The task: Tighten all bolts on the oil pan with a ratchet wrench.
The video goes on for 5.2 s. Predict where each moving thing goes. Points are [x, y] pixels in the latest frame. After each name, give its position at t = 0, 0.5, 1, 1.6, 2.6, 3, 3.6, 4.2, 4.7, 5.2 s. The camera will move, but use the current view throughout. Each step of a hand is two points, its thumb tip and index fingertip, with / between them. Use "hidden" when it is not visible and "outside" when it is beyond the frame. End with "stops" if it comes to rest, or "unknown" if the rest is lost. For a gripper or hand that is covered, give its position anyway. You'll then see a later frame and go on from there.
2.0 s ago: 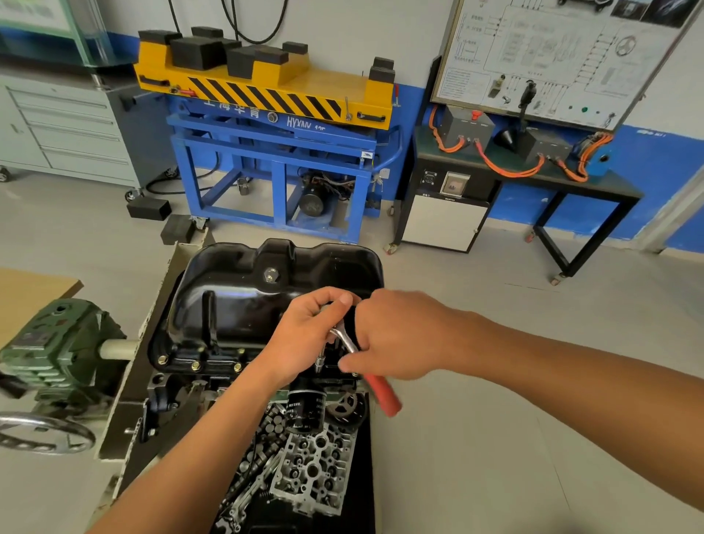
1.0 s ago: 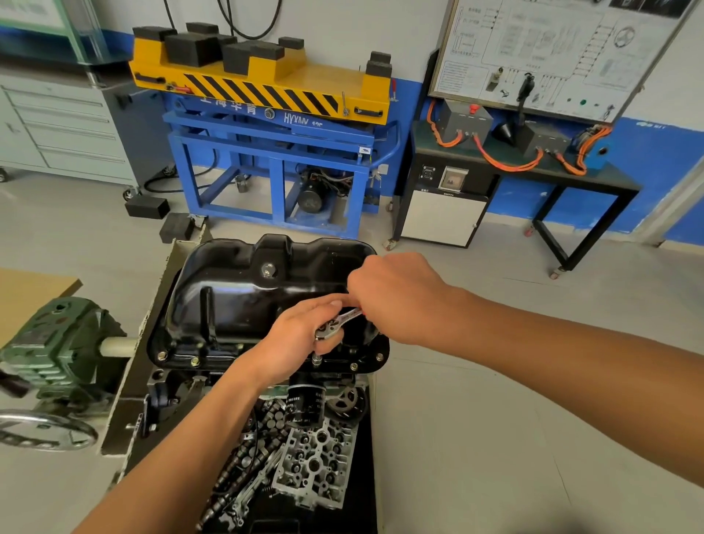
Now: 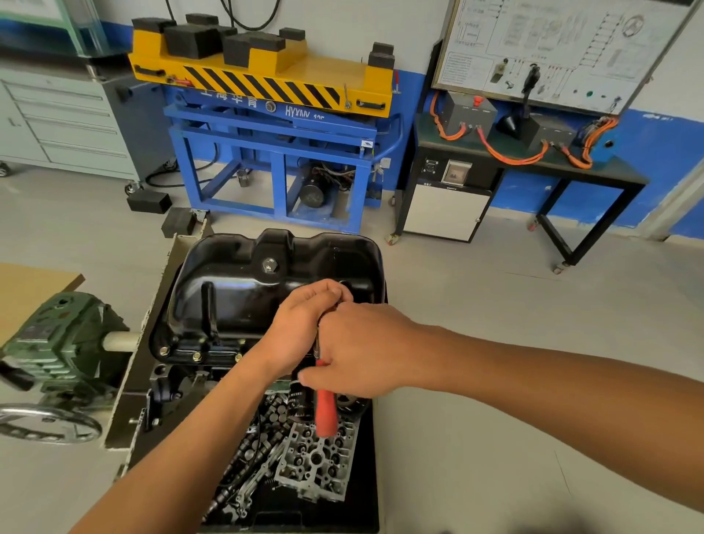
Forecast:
red-handled ratchet wrench: [323, 374] [360, 300] [345, 350] [352, 358] [345, 372] [349, 372] [344, 300] [317, 383] [361, 330] [358, 321]
left hand: [336, 309]/[350, 301] [334, 289]/[361, 297] [340, 289]/[351, 293] [336, 288]/[352, 302] [355, 300]/[370, 302] [348, 299]/[368, 306] [335, 290]/[354, 281] [336, 299]/[354, 292] [342, 295]/[363, 294] [346, 289]/[358, 291]
right hand: [298, 365]/[343, 374] [365, 291]/[382, 288] [330, 357]/[383, 360] [338, 377]/[378, 373] [320, 351]/[354, 368] [318, 367]/[361, 365] [347, 292]/[356, 294] [289, 362]/[340, 382] [360, 341]/[392, 327] [347, 321]/[387, 320]

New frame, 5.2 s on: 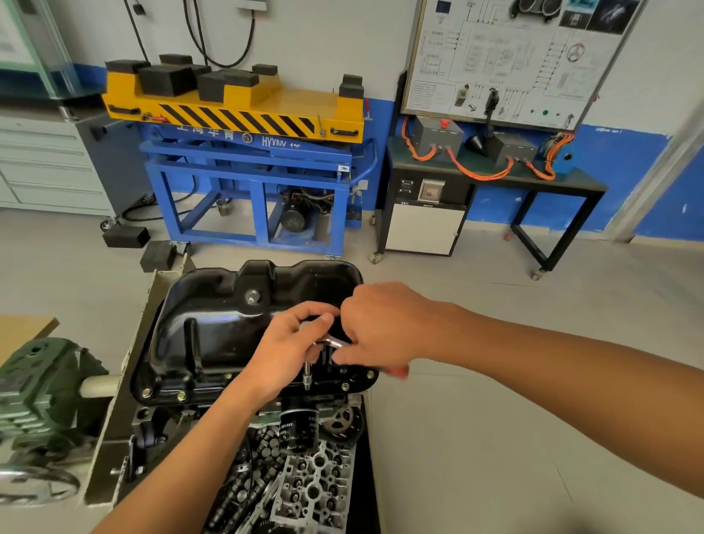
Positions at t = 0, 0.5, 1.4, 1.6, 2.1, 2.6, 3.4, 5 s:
red-handled ratchet wrench: [343, 346] [314, 413] [339, 317] [341, 349] [325, 410] [331, 335] [307, 409] [307, 413]
left hand: [329, 315]/[341, 316] [329, 340]/[349, 335] [334, 320]/[344, 303] [329, 311]/[345, 317] [323, 330]/[333, 336] [330, 318]/[341, 340] [321, 328]/[337, 325] [323, 322]/[342, 326]
right hand: [332, 348]/[371, 343] [285, 402]/[327, 398] [335, 318]/[349, 319] [331, 348]/[371, 348] [295, 401]/[338, 394] [349, 313]/[353, 322] [273, 393]/[315, 394] [282, 397]/[319, 393]

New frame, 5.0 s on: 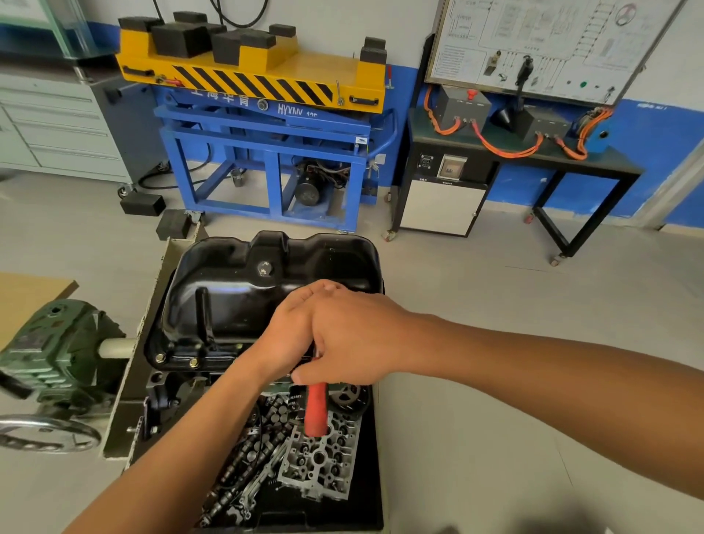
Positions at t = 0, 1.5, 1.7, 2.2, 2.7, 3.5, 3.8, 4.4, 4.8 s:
red-handled ratchet wrench: [317, 388] [331, 397] [359, 331] [356, 320] [345, 376] [336, 364] [363, 320] [354, 304] [343, 326]
right hand: [292, 371]/[329, 369] [301, 383]/[350, 375] [360, 336]/[380, 326] [349, 319]/[388, 321] [320, 379]/[364, 372] [315, 380]/[364, 366] [364, 317]/[387, 316] [348, 296]/[361, 293] [347, 319]/[378, 336]

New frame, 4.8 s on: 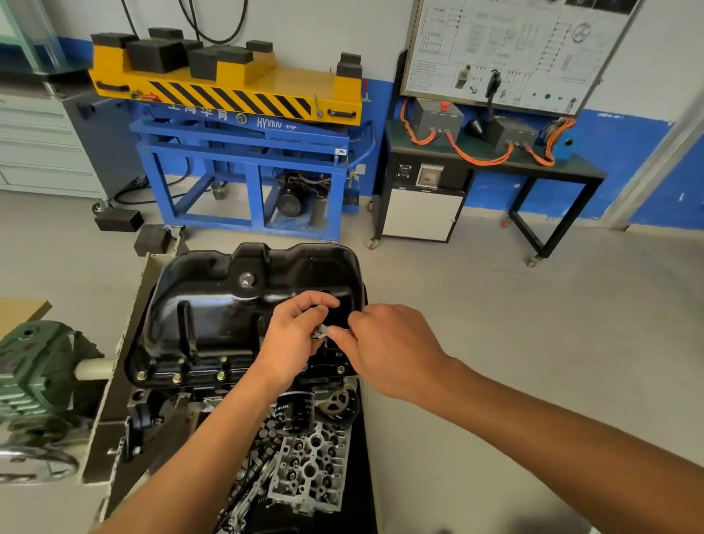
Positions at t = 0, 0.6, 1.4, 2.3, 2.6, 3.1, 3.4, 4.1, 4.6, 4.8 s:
red-handled ratchet wrench: [327, 333] [340, 313] [301, 337] [292, 304] [295, 318] [279, 356] [272, 310] [289, 332] [275, 309] [286, 365]
left hand: [322, 307]/[341, 307] [309, 290]/[323, 297] [272, 310]/[284, 320] [277, 302]/[298, 286] [269, 293]/[285, 278] [270, 293]/[291, 302] [276, 293]/[301, 289] [284, 302]/[296, 317] [273, 302]/[287, 290] [286, 300]/[297, 309]
right hand: [330, 325]/[360, 340] [326, 320]/[349, 330] [293, 344]/[326, 352] [307, 285]/[309, 294] [293, 313]/[317, 315] [253, 361]/[304, 352] [289, 286]/[296, 293] [286, 337]/[313, 331] [281, 306]/[289, 312] [264, 336]/[295, 346]

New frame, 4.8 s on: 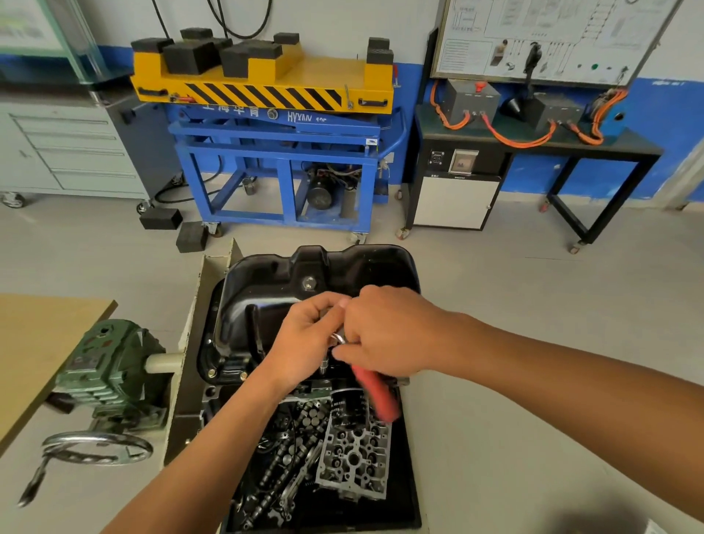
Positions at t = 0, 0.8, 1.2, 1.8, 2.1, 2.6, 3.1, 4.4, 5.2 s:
red-handled ratchet wrench: [356, 369] [331, 327] [332, 387] [324, 322] [371, 363] [350, 366] [328, 340] [322, 330] [335, 378]
left hand: [350, 303]/[361, 313] [333, 288]/[355, 326] [341, 298]/[358, 328] [310, 288]/[346, 322] [329, 291]/[351, 320] [313, 295]/[359, 337] [313, 315]/[338, 352] [329, 346]/[338, 333] [318, 339]/[315, 362]
right hand: [335, 341]/[370, 352] [353, 307]/[346, 314] [321, 341]/[351, 366] [340, 312]/[330, 313] [312, 335]/[339, 335] [330, 317]/[341, 325] [326, 346]/[329, 341] [331, 313]/[341, 323] [303, 344]/[331, 354]

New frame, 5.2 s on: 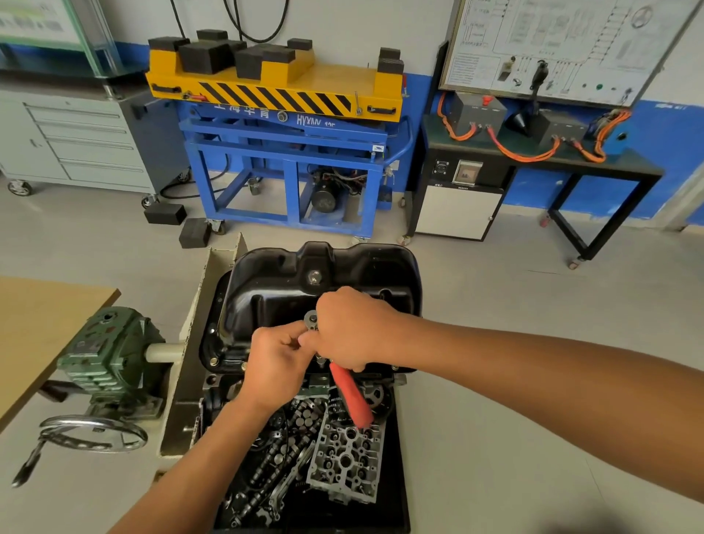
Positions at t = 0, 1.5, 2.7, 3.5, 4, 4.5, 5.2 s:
red-handled ratchet wrench: [337, 369] [318, 328] [322, 388] [299, 298] [325, 389] [348, 286] [376, 302]
left hand: [321, 331]/[317, 354] [331, 324]/[331, 336] [321, 340]/[323, 361] [325, 346]/[333, 362] [326, 341]/[331, 363] [332, 338]/[332, 360] [327, 338]/[322, 364]
right hand: [307, 334]/[334, 345] [337, 322]/[336, 325] [300, 325]/[334, 346] [313, 335]/[300, 339] [305, 328]/[344, 339] [338, 325]/[333, 337] [322, 328]/[328, 339]

